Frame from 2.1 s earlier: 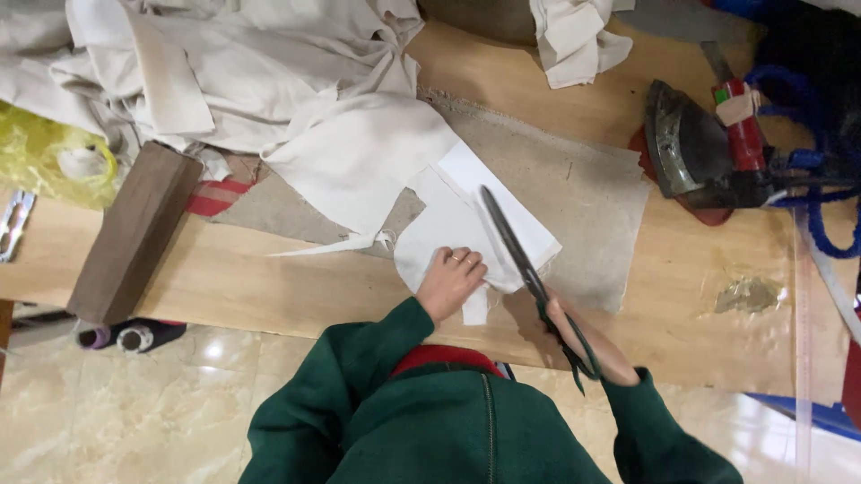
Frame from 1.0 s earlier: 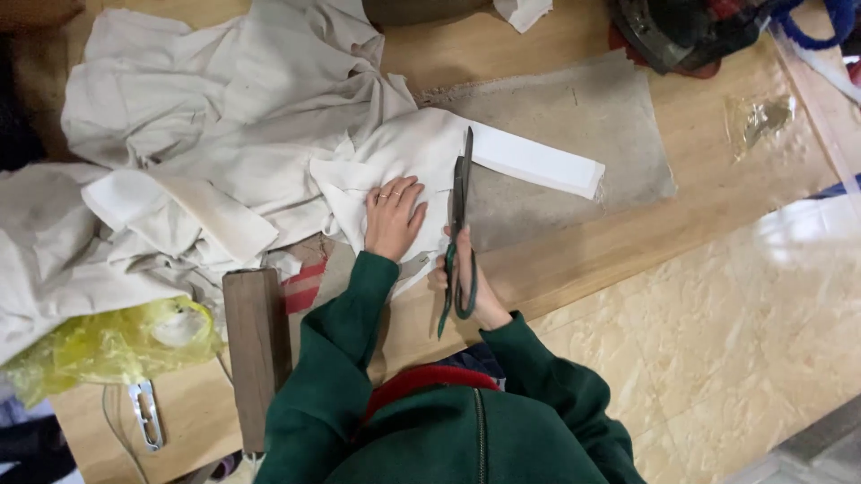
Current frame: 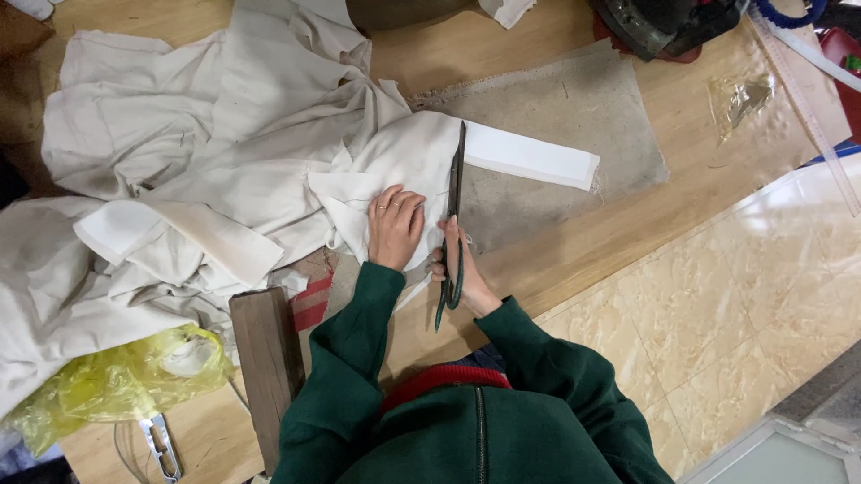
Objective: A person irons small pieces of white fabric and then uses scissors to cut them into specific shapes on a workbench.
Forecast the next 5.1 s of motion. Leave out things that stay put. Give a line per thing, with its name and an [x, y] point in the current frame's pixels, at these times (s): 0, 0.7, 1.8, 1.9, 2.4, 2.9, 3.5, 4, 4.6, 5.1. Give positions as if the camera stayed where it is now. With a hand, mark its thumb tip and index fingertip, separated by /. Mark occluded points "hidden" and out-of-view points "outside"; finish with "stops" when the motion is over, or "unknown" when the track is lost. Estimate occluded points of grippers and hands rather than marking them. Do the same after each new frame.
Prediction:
large tailor's scissors: [453, 218] [453, 214] [666, 134] [656, 128] [645, 109] [651, 121] [700, 124] stops
large off-white cloth: [289, 134] [284, 139] [299, 152] stops
rectangular white fabric piece: [530, 157] [530, 157] [531, 157] [528, 157] [522, 160] [527, 155] [523, 154] [529, 153] [556, 164] [564, 79]
left hand: [420, 206]/[424, 199] [422, 207]/[425, 202] [531, 167]/[538, 141] [525, 154]/[532, 129] [459, 138]/[451, 132] [469, 127]/[458, 132] [471, 133]/[458, 143] [466, 130]/[458, 143] [474, 153]/[476, 167] [500, 107]/[500, 121]
right hand: [450, 217]/[434, 227] [455, 210]/[432, 223] [650, 161]/[664, 132] [645, 159]/[657, 124] [638, 152]/[639, 124] [643, 133]/[655, 116] [617, 155]/[616, 152] [592, 162]/[595, 154] [639, 154]/[648, 147] [637, 66]/[639, 58]

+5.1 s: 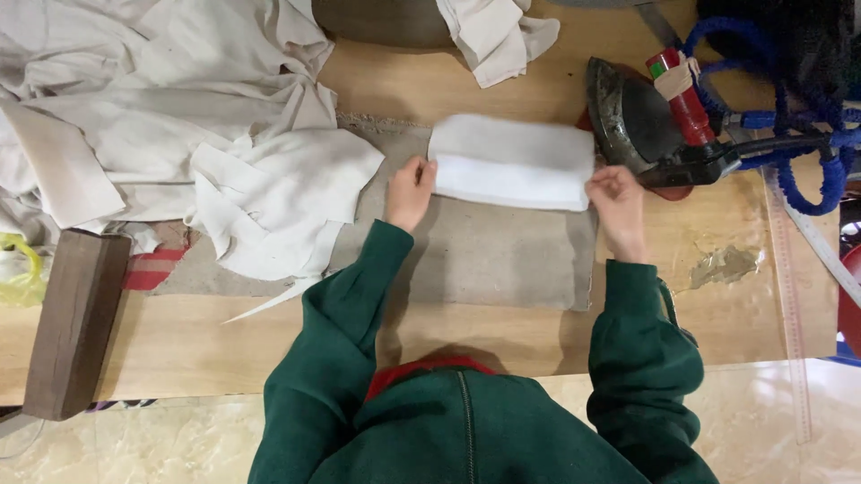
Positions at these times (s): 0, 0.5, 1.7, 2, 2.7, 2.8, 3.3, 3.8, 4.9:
steam iron with red handle: [654, 121] [654, 121] [561, 175] [494, 199] [477, 196] [476, 194] [452, 212] [446, 207] [446, 207]
large off-white cloth: [218, 121] [218, 121] [218, 121] [218, 121] [218, 121] [218, 121] [215, 129] [243, 110] [234, 110]
rectangular white fabric piece: [511, 164] [505, 171] [449, 146] stops
curved white fabric strip: [63, 164] [63, 164] [63, 164] [63, 164] [63, 164] [63, 164] [63, 164] [63, 164] outside
left hand: [431, 163]/[430, 178] [432, 187]/[419, 174] [423, 231]/[418, 209] [418, 229]/[411, 218] [357, 282]/[342, 265] [328, 290]/[305, 273] [146, 292]/[142, 298] [268, 314]/[268, 293] [94, 167]/[55, 158]
right hand: [590, 184]/[595, 176] [565, 204]/[577, 187] [564, 159]/[573, 134] [493, 187]/[496, 168] [467, 183]/[470, 160] [467, 185]/[471, 159] [372, 212]/[382, 170] [385, 270]/[393, 266] [329, 267]/[338, 240]

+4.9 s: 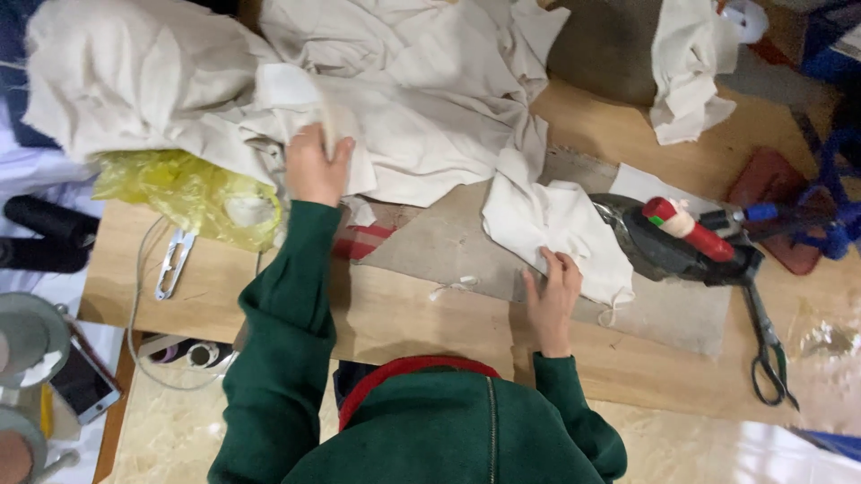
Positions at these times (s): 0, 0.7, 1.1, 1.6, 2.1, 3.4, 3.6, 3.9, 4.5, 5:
large off-white cloth: [437, 114] [427, 118] [432, 122] [426, 111] [419, 117] [411, 114] [409, 124] [419, 137] [455, 143] [429, 154]
curved white fabric strip: [323, 121] [133, 254] [133, 269] stops
left hand: [350, 142]/[323, 128] [140, 272]/[92, 262] [393, 226]/[383, 180] [313, 54]/[322, 31] [246, 20]/outside [501, 253]/[502, 249] [490, 293]/[491, 275] [424, 156]/[448, 159] [364, 82]/[371, 75] [418, 258]/[415, 237]
right hand: [526, 271]/[544, 249] [546, 265]/[556, 242] [533, 317]/[538, 310] [677, 331]/[680, 305] [515, 283]/[533, 258] [535, 312]/[538, 306] [592, 352]/[593, 348] [676, 297]/[674, 306] [478, 317]/[477, 300] [544, 281]/[555, 266]

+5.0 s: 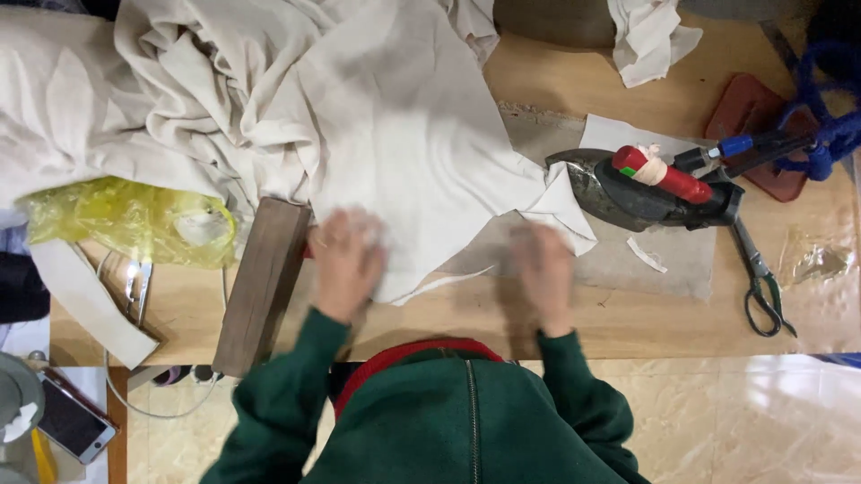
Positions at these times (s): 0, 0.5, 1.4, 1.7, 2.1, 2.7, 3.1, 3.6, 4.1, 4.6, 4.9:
large off-white cloth: [383, 134] [387, 146] [362, 150] [354, 145] [355, 137] [350, 128] [341, 130] [335, 140] [331, 139] [334, 139] [341, 156]
left hand: [383, 247]/[376, 225] [356, 283]/[356, 279] [424, 247]/[414, 216] [428, 235]/[438, 210] [424, 218]/[424, 214] [333, 181]/[330, 184] [345, 229]/[351, 225] [342, 231]/[347, 241] [382, 222]/[356, 208] [362, 202]/[351, 207] [423, 230]/[420, 225]
right hand: [517, 250]/[526, 233] [610, 244]/[617, 243] [609, 239]/[614, 237] [551, 286]/[544, 272] [531, 260]/[533, 253] [577, 206]/[573, 214] [521, 240]/[522, 225] [543, 246]/[538, 245] [542, 240]/[558, 239] [546, 247]/[555, 241] [515, 247]/[524, 232]

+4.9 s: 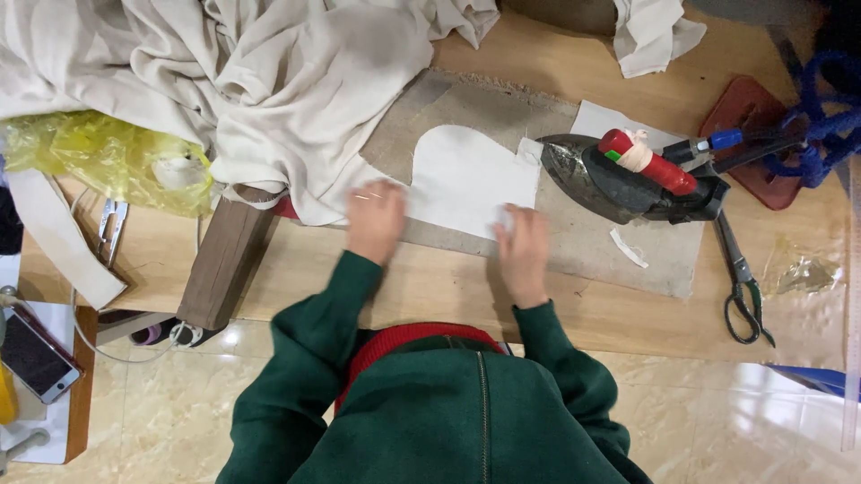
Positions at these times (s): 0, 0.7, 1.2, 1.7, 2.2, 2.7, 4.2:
large tailor's scissors: [740, 268] [740, 268] [740, 268] [746, 272] [748, 272] [825, 288] [606, 247]
large off-white cloth: [316, 94] [316, 94] [316, 94] [316, 94] [316, 94] [316, 94] [350, 171]
left hand: [402, 200]/[400, 194] [413, 230]/[396, 193] [454, 254]/[438, 212] [545, 292]/[552, 256] [511, 263]/[501, 248] [499, 259]/[497, 237] [522, 252]/[523, 237]
right hand: [491, 222]/[502, 208] [487, 257]/[492, 225] [556, 278]/[569, 250] [739, 299]/[759, 280] [733, 307]/[761, 286] [811, 321]/[778, 275] [618, 255]/[580, 232]

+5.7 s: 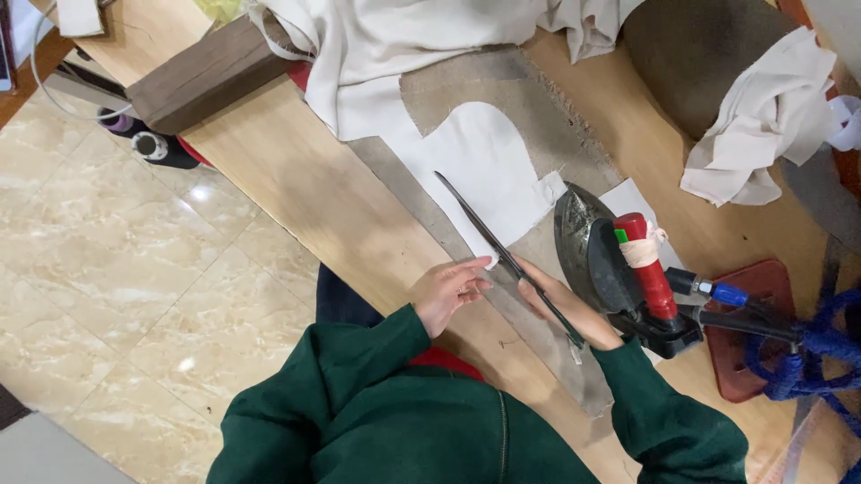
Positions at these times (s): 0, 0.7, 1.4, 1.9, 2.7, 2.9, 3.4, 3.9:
large tailor's scissors: [511, 263] [488, 237] [472, 217] [472, 217] [430, 307] [360, 276] [307, 246] [294, 177]
large off-white cloth: [397, 47] [394, 40] [396, 36] [392, 30] [405, 11] [405, 11] outside outside
left hand: [475, 269]/[488, 257] [475, 269]/[489, 259] [474, 271]/[488, 259] [474, 273]/[486, 260] [394, 232]/[407, 219] [346, 166]/[355, 162] [343, 133]/[354, 126] [341, 129]/[347, 128]
right hand: [519, 281]/[509, 259] [489, 247]/[489, 227] [470, 230]/[474, 208] [459, 232]/[471, 207] [426, 327]/[421, 294] [354, 290]/[353, 267] [300, 259]/[293, 249] [282, 180]/[257, 188]

